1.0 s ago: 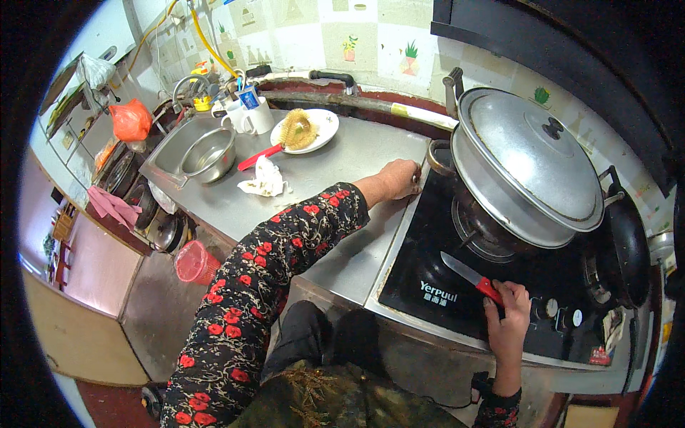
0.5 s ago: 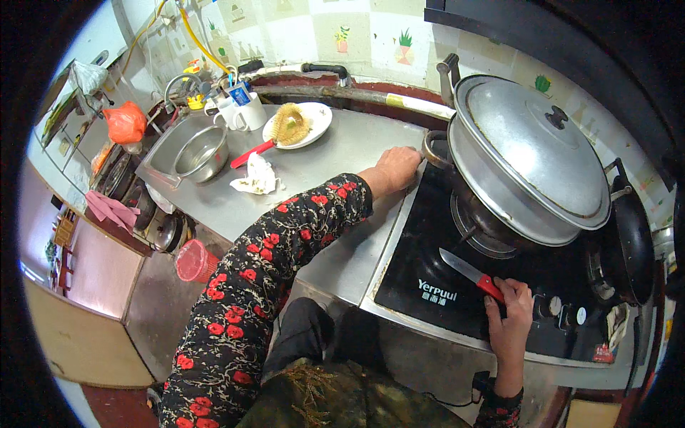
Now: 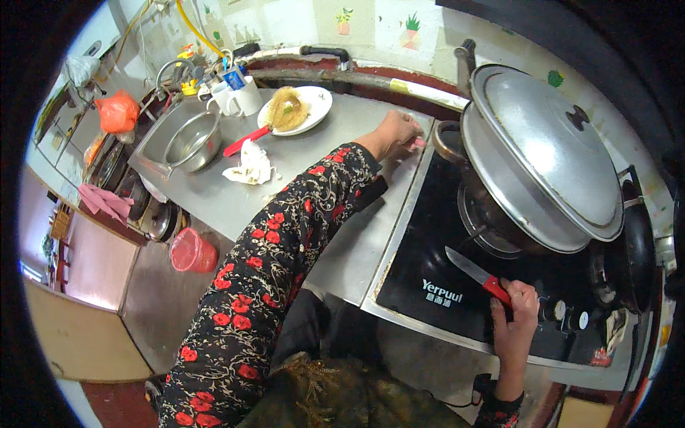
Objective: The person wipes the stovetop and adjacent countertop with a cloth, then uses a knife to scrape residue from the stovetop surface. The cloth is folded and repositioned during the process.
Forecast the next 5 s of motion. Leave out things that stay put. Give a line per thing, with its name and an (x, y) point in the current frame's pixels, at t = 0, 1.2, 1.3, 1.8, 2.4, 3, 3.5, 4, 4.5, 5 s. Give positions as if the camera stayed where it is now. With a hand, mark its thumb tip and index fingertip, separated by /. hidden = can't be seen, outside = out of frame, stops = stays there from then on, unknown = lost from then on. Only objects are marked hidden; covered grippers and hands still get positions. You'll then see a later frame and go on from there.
red-handled knife: (484, 279) (492, 284) (492, 284) (493, 287) (494, 289) (486, 274) (483, 271) (483, 272) (486, 269) (492, 269)
left hand: (420, 129)/(420, 132) (430, 129)/(432, 121) (430, 125)/(433, 118) (439, 106)/(436, 105) (436, 91)/(435, 94) (417, 90)/(404, 109) (407, 204)/(410, 193) (382, 234)/(383, 241) (351, 276)/(363, 273) (370, 293)/(384, 274)
right hand: (497, 303)/(506, 283) (506, 307)/(512, 285) (506, 308)/(512, 286) (506, 309)/(513, 289) (505, 311)/(514, 289) (500, 298)/(509, 278) (499, 293)/(507, 275) (500, 293)/(507, 277) (504, 291)/(506, 278) (509, 291)/(511, 279)

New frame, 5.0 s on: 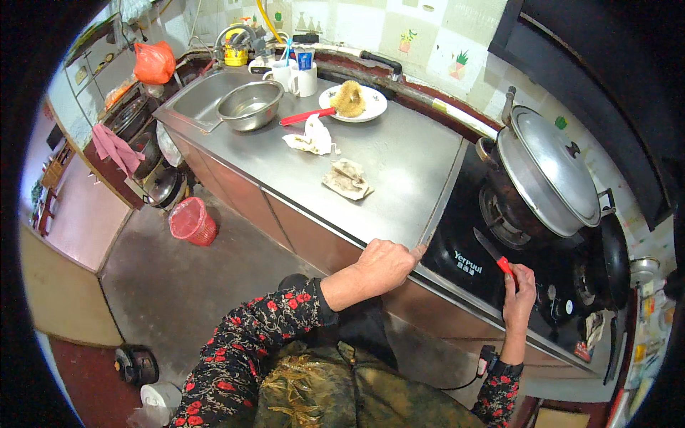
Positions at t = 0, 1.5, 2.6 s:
red-handled knife: (499, 258) (498, 253) (419, 287)
left hand: (406, 262)/(419, 247) (410, 259)/(416, 250) (403, 212)/(400, 212)
right hand: (511, 277)/(513, 267) (503, 272)/(504, 272) (413, 303)/(422, 286)

